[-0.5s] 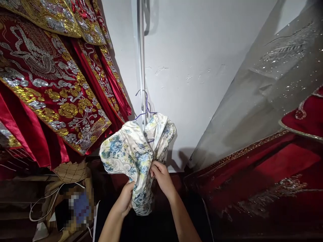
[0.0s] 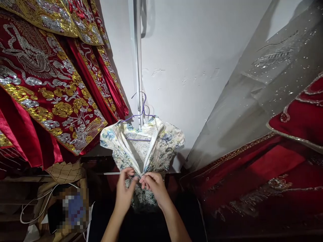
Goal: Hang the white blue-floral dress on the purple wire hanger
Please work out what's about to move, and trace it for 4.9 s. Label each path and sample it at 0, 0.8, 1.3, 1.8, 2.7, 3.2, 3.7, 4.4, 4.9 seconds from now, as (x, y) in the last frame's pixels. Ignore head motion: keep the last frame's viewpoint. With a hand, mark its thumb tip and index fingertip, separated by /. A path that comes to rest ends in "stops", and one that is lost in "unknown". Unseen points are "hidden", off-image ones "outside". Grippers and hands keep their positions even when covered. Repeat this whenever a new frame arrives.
white blue-floral dress: (141, 156) (142, 157) (139, 149) (153, 161) (144, 173) (141, 181) (144, 172) (150, 166) (153, 160)
purple wire hanger: (141, 122) (141, 122) (141, 122) (141, 122) (141, 122) (141, 122) (155, 127) (144, 122) (143, 123)
left hand: (134, 177)/(130, 171) (142, 157)/(143, 145) (107, 120)/(108, 122) (128, 165)/(127, 166) (132, 183)/(134, 181) (121, 193)/(120, 197) (121, 135)/(126, 128) (109, 127)/(109, 124) (115, 132)/(118, 132)
right hand: (143, 177)/(141, 186) (148, 135)/(145, 141) (148, 150)/(147, 157) (150, 184)/(151, 194) (145, 144)/(141, 139) (159, 152)/(153, 145) (156, 150)/(151, 148) (186, 140)/(190, 140) unknown

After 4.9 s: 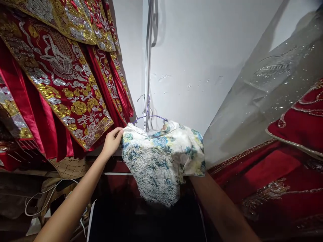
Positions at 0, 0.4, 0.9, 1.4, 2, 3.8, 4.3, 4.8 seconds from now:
white blue-floral dress: (157, 160) (149, 157) (154, 154) (153, 158) (136, 183) (147, 150) (143, 156) (144, 151)
purple wire hanger: (150, 124) (149, 123) (152, 119) (143, 134) (122, 168) (145, 118) stops
left hand: (123, 131)/(126, 131) (113, 138)/(112, 135) (116, 143)/(115, 135) (124, 152)/(127, 138) (107, 171)/(109, 178) (150, 148)/(143, 141) (147, 127)/(140, 120) (143, 138)/(140, 124)

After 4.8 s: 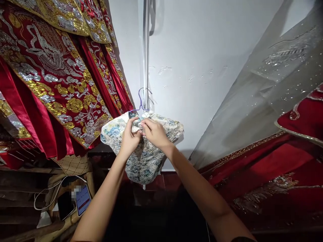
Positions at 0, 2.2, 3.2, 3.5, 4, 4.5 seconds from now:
white blue-floral dress: (144, 148) (160, 184) (142, 161) (148, 155) (152, 152) (149, 159)
purple wire hanger: (141, 113) (141, 113) (148, 121) (147, 118) (145, 114) (143, 118)
left hand: (143, 135)/(139, 120) (142, 187)/(137, 190) (117, 130)/(120, 124) (118, 129)/(120, 123) (114, 123)/(116, 117) (120, 124)/(120, 128)
right hand: (144, 124)/(141, 127) (156, 168)/(156, 172) (153, 139)/(155, 144) (176, 139)/(178, 120) (182, 120)/(180, 124) (190, 123)/(179, 124)

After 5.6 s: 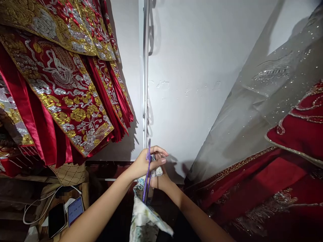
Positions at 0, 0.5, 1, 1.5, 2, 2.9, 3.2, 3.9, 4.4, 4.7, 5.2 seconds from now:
white blue-floral dress: (145, 212) (150, 159) (139, 162) (138, 163) (138, 164) (146, 158) (147, 155) (139, 154) (144, 157) (139, 157) (149, 170)
purple wire hanger: (147, 171) (159, 118) (140, 122) stops
left hand: (169, 160)/(171, 157) (123, 164)/(131, 164) (130, 179)/(128, 176) (142, 188)/(144, 183) (134, 182)/(135, 180) (146, 184)/(148, 186) (147, 183)/(148, 178) (144, 185)/(146, 190) (151, 138)/(150, 140) (104, 131)/(104, 133) (121, 163)/(123, 161)

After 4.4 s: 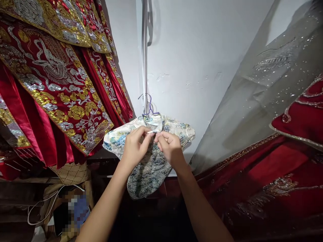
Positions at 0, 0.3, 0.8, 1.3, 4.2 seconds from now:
white blue-floral dress: (148, 153) (143, 153) (153, 165) (154, 195) (158, 147)
purple wire hanger: (149, 117) (149, 117) (149, 117) (149, 117) (156, 109)
left hand: (155, 133)/(154, 136) (106, 129)/(106, 131) (124, 161)/(125, 158) (151, 168)/(153, 155) (134, 128)/(137, 120)
right hand: (156, 135)/(155, 142) (153, 155)/(154, 163) (155, 183)/(157, 195) (156, 176)/(148, 173) (206, 122)/(197, 122)

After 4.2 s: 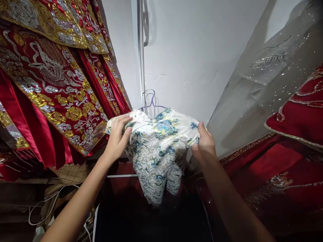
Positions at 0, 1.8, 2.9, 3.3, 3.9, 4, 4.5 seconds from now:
white blue-floral dress: (155, 148) (142, 155) (150, 166) (149, 166) (143, 161) (142, 161) (145, 168)
purple wire hanger: (152, 110) (130, 125) (143, 139) (139, 135) stops
left hand: (131, 129)/(134, 121) (119, 164)/(126, 155) (156, 185)/(161, 193) (149, 190)/(151, 179) (152, 174)/(151, 158) (148, 159)/(147, 144) (150, 149)/(149, 133)
right hand: (202, 123)/(194, 123) (172, 120)/(168, 123) (182, 139)/(176, 142) (169, 169)/(170, 166) (147, 185)/(144, 187) (147, 184)/(145, 189) (156, 161)/(153, 158)

